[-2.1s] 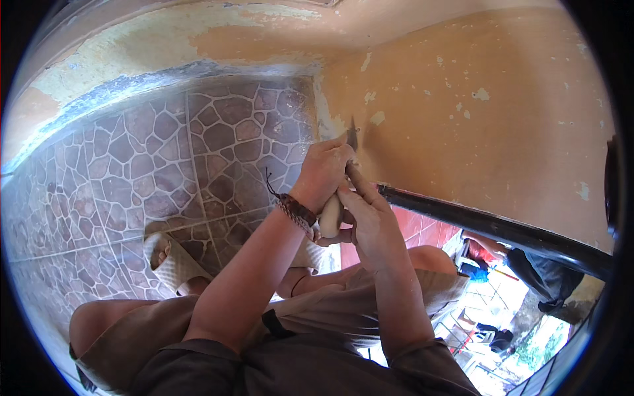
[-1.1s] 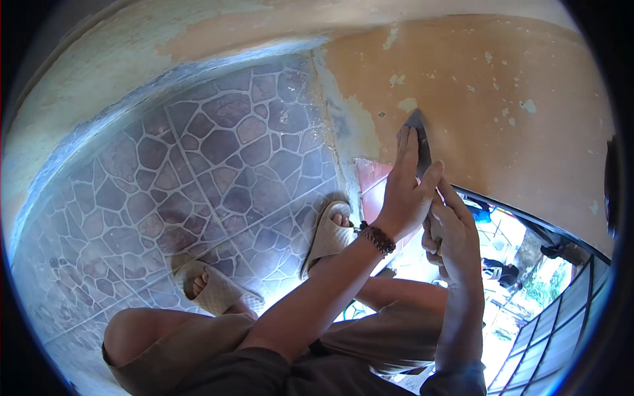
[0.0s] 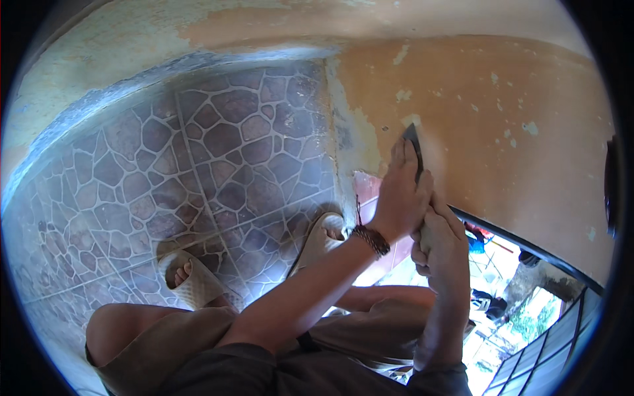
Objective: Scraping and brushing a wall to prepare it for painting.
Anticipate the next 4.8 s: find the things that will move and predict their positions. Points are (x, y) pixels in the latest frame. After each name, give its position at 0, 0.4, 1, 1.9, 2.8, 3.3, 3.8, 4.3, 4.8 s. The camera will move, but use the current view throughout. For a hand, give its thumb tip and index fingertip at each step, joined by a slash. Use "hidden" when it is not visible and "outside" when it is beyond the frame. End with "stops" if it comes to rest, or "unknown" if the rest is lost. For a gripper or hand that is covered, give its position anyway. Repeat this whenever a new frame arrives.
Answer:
metal scraper with wooden handle: (419, 178) (413, 164) (415, 171) (421, 184) (430, 169) (388, 195) (349, 175) (360, 176) (362, 183)
left hand: (424, 173)/(405, 141) (418, 154)/(401, 136) (421, 155)/(412, 161) (423, 162)/(411, 158) (331, 78)/(333, 75) (268, 19)/(301, 4) (163, 42)/(206, 13) (136, 67)/(184, 33) (164, 46)/(209, 32)
right hand: (432, 209)/(420, 185) (429, 193)/(414, 171) (431, 204)/(412, 184) (437, 207)/(418, 194) (452, 202)/(439, 181) (406, 224)/(405, 200) (374, 208)/(375, 184) (385, 206)/(383, 188) (382, 210)/(380, 199)

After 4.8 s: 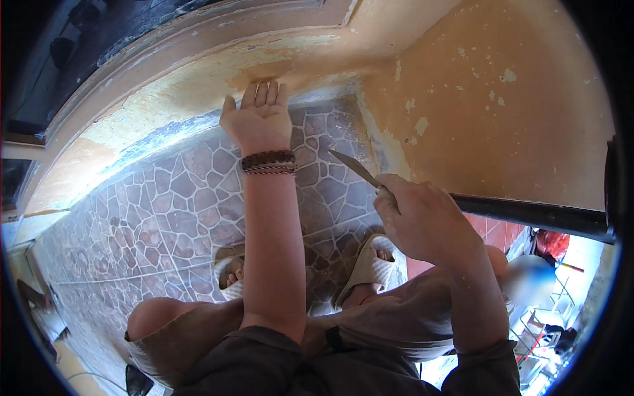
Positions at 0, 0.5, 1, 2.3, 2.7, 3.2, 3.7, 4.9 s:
metal scraper with wooden handle: (371, 179) (381, 178) (396, 170) outside (391, 24) (390, 35) (388, 43) (395, 27)
right hand: (388, 200)/(392, 195) (401, 205)/(404, 188) (414, 198)/(416, 182) (425, 35)/(403, 34) (384, 61)/(370, 65) (389, 68)/(376, 71) (385, 77)/(370, 85) (401, 45)/(377, 46)

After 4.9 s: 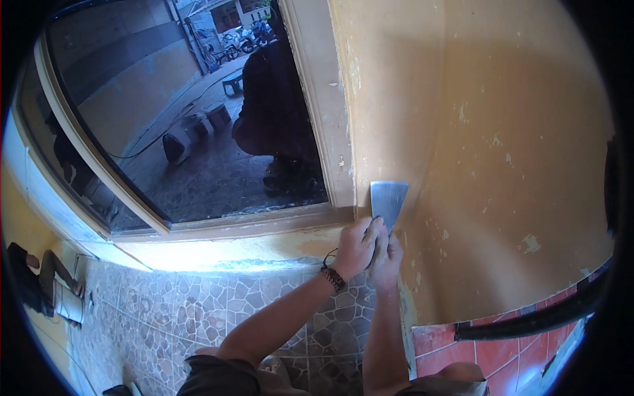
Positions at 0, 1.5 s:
metal scraper with wooden handle: (385, 214) (384, 158)
left hand: (382, 223)/(377, 227) (371, 160)/(382, 179)
right hand: (387, 227)/(376, 229) (386, 182)/(376, 202)

